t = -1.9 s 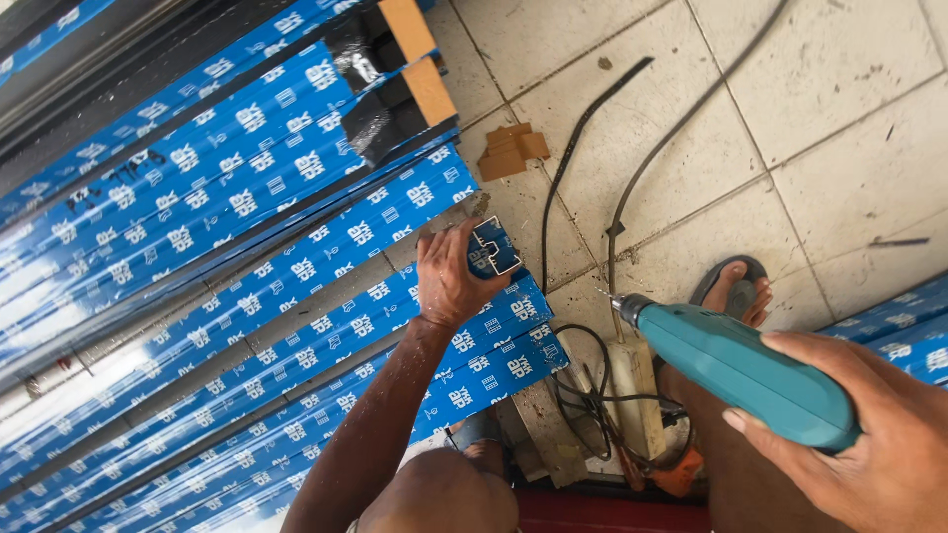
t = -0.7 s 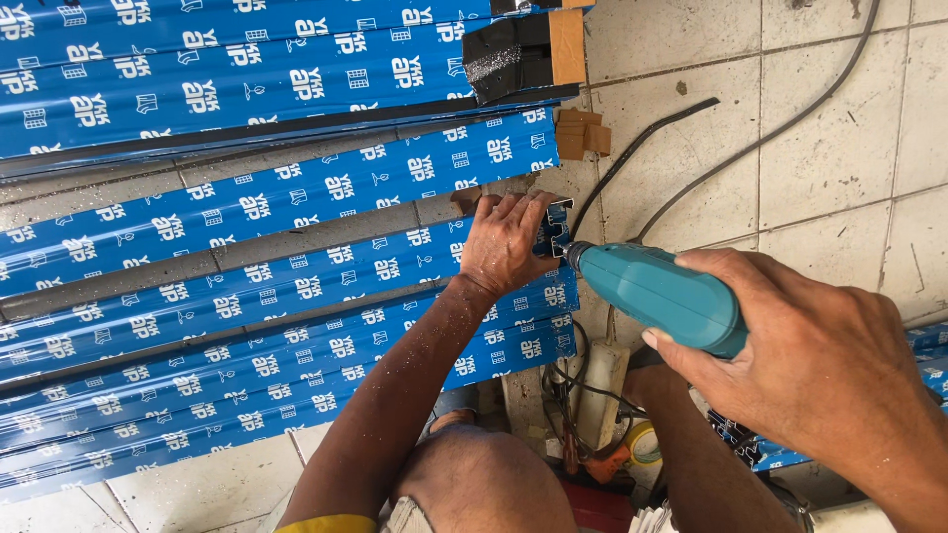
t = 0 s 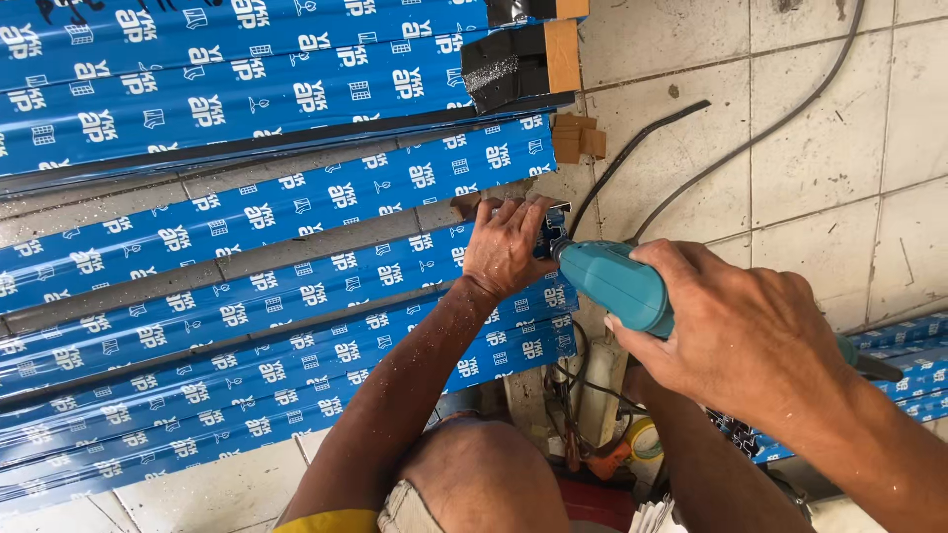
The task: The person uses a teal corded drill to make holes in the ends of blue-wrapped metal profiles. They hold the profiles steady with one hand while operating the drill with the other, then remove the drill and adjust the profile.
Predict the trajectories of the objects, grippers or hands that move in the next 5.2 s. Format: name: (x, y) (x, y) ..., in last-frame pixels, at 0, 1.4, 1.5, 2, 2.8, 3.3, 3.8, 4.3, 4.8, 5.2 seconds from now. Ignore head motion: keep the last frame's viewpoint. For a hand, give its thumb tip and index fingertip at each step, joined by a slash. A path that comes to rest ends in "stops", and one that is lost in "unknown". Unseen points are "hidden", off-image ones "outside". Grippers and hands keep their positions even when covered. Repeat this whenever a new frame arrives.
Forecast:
teal corded drill: (622, 286) (806, 353) (803, 359) (802, 395) (690, 278) (668, 268) (664, 265) (661, 263) (663, 264) (635, 257)
right hand: (623, 330)/(647, 256) (789, 395)/(848, 334) (788, 398)/(844, 342) (784, 425)/(832, 375) (686, 336)/(721, 247) (670, 310)/(699, 226) (663, 309)/(693, 224) (658, 309)/(689, 220) (656, 313)/(688, 220) (630, 313)/(660, 223)

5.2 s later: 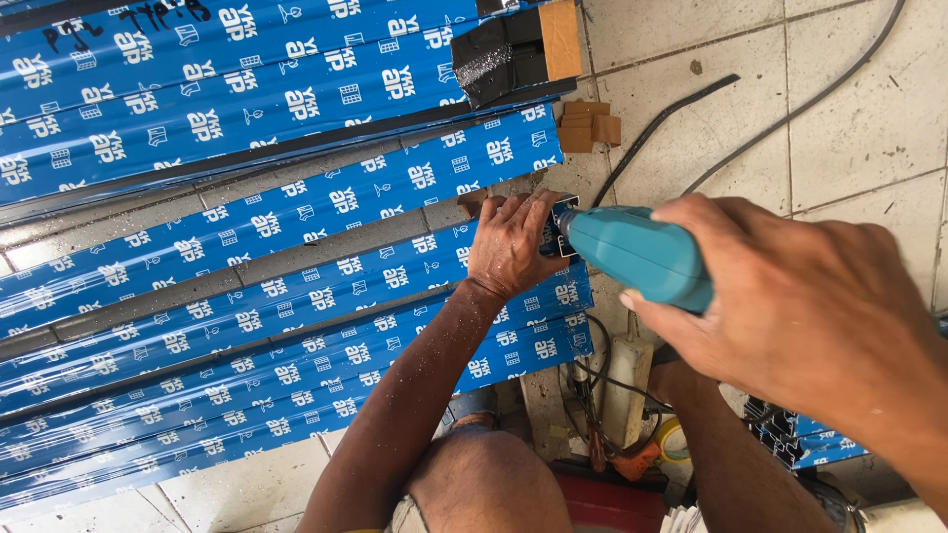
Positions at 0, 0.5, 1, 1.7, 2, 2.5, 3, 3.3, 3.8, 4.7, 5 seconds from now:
teal corded drill: (640, 256) (622, 250) (619, 250) (615, 245) (620, 254) (838, 375) (816, 403) (820, 403) (797, 418) (767, 438) (765, 436)
short black metal profile offcut: (558, 227) (557, 229) (556, 228) (552, 227) (551, 226) (558, 244) (496, 172) (520, 193) (543, 190) (538, 192) (536, 192)
long blue-wrapped metal profile: (281, 215) (281, 215) (281, 215) (281, 215) (281, 215) (281, 215) (247, 223) (257, 257) (277, 253) (265, 259) (265, 259)
left hand: (568, 261)/(554, 198) (569, 259)/(556, 197) (570, 260)/(556, 198) (573, 255)/(556, 198) (577, 255)/(556, 200) (569, 276)/(550, 216) (516, 199)/(485, 135) (543, 229)/(517, 163) (557, 220)/(542, 155) (548, 227)/(535, 159) (545, 226)/(533, 160)
right hand: (636, 317)/(667, 218) (612, 300)/(659, 216) (614, 301)/(655, 216) (603, 293)/(637, 209) (614, 312)/(635, 226) (822, 425)/(883, 353) (808, 444)/(853, 391) (808, 447)/(854, 393) (785, 449)/(832, 397) (754, 471)/(797, 410) (753, 468)/(795, 408)

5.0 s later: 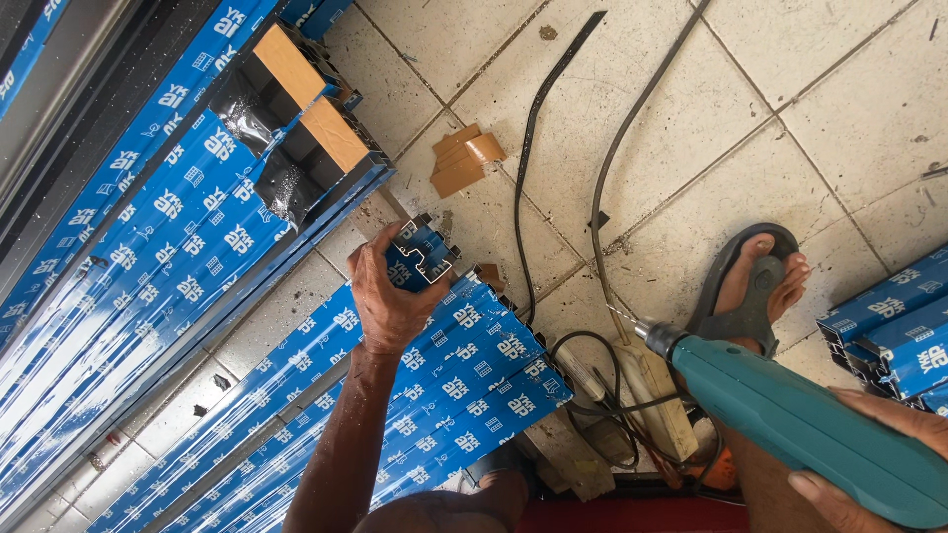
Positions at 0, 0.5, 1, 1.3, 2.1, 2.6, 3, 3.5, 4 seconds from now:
teal corded drill: (800, 426) (795, 427) (792, 425) (779, 407) (385, 346) (381, 334) (370, 331) stops
right hand: (791, 475)/(835, 376) (787, 479)/(830, 378) (783, 478)/(833, 378) (776, 460)/(823, 361) (403, 406)/(399, 297) (394, 391)/(393, 286) (380, 382)/(380, 295) (380, 378)/(375, 281) (384, 374)/(376, 284)

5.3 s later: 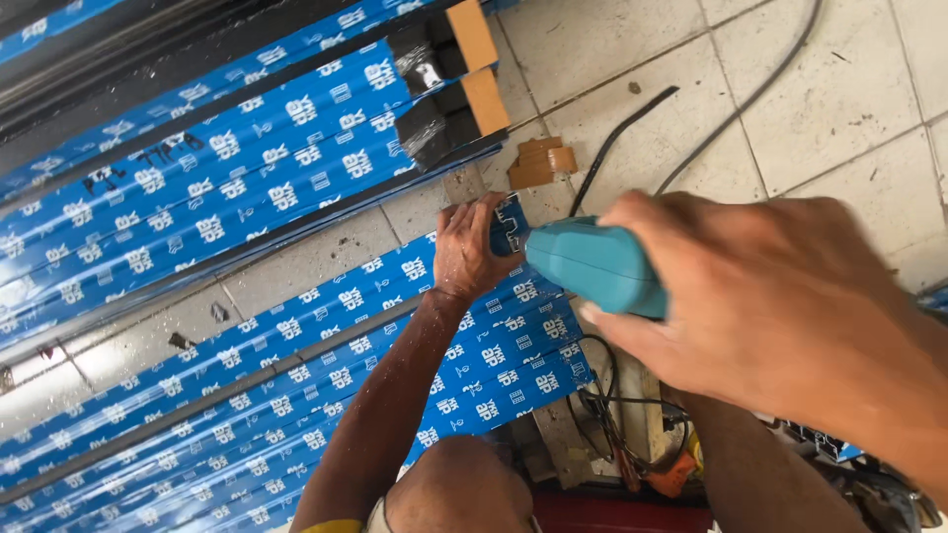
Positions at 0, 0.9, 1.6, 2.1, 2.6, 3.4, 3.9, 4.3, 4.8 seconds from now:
teal corded drill: (595, 266) (769, 300) (605, 231) (565, 222) (518, 224) (526, 221) (534, 227) (859, 172) (816, 215)
short black metal profile offcut: (508, 227) (497, 229) (510, 225) (513, 225) (506, 230) (509, 226) (496, 230) (507, 225) (604, 224)
left hand: (531, 245)/(503, 197) (522, 251)/(496, 197) (532, 252)/(498, 197) (536, 252)/(499, 197) (540, 252)/(500, 199) (539, 251)/(500, 198) (516, 243)/(501, 203) (528, 251)/(498, 197) (604, 253)/(617, 192)
right hand: (603, 319)/(624, 226) (770, 340)/(819, 266) (610, 286)/(632, 196) (568, 274)/(588, 184) (513, 262)/(527, 162) (520, 264)/(536, 171) (546, 261)/(559, 176) (893, 151)/(902, 147) (858, 225)/(818, 221)

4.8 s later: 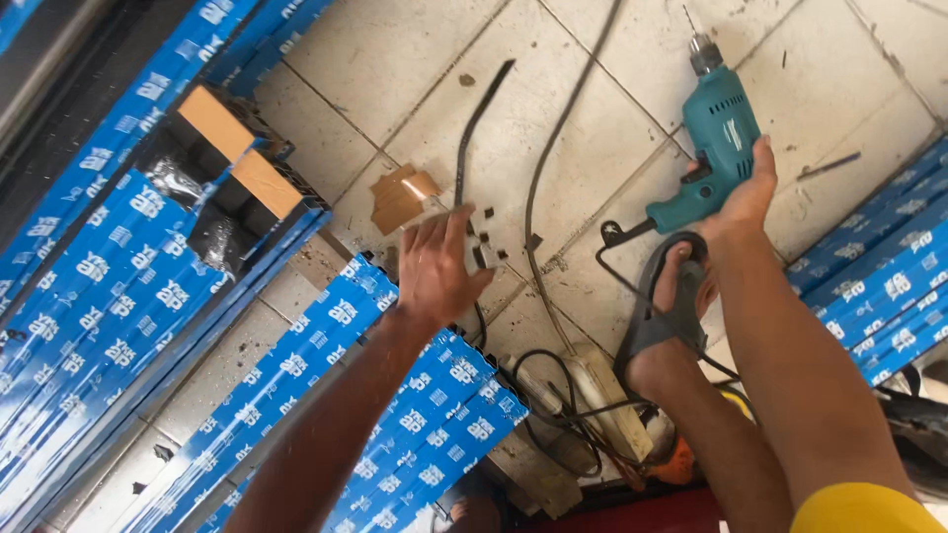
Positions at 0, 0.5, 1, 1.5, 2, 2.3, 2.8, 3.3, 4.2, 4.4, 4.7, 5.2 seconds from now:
short black metal profile offcut: (484, 240) (497, 214) stops
long blue-wrapped metal profile: (252, 392) (252, 392) (224, 432) (247, 403) (241, 421) (244, 420) (243, 427) (233, 431) (225, 432) (223, 439) stops
left hand: (491, 273)/(471, 208) (395, 282)/(351, 238) (313, 329)/(281, 323) (326, 328)/(279, 307) (327, 329)/(285, 312) stops
right hand: (765, 138)/(721, 148) (558, 243)/(546, 226) (545, 239)/(544, 235) (488, 235)/(472, 236) (397, 276)/(399, 270) (382, 294)/(372, 277) (399, 275)/(386, 261) (357, 263)/(339, 251) (356, 223)/(353, 220) (344, 259)/(330, 253) (383, 288)/(370, 276) (436, 238)/(427, 225)

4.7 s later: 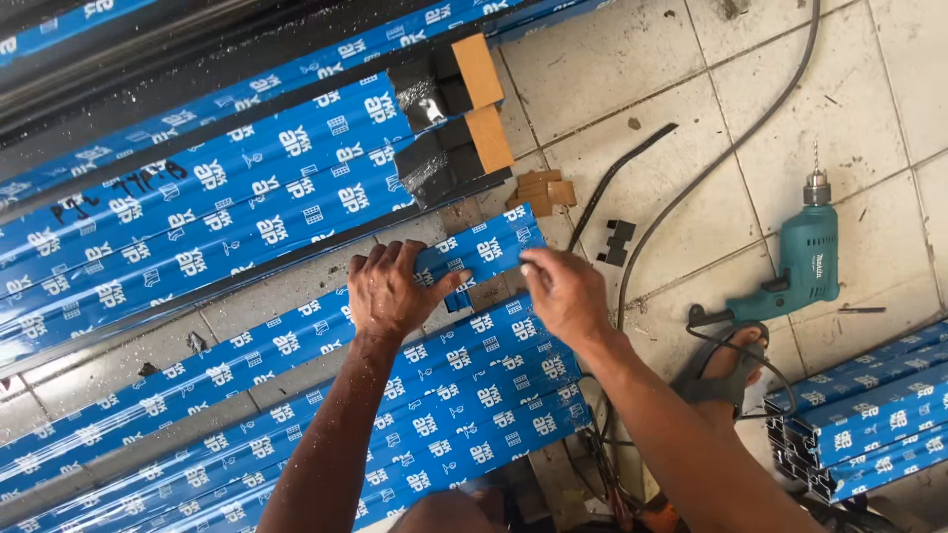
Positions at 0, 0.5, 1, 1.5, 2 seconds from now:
right hand: (530, 263)/(523, 248) (581, 239)/(580, 225) (529, 235)/(539, 229) (524, 235)/(529, 235) (473, 274)/(469, 269)

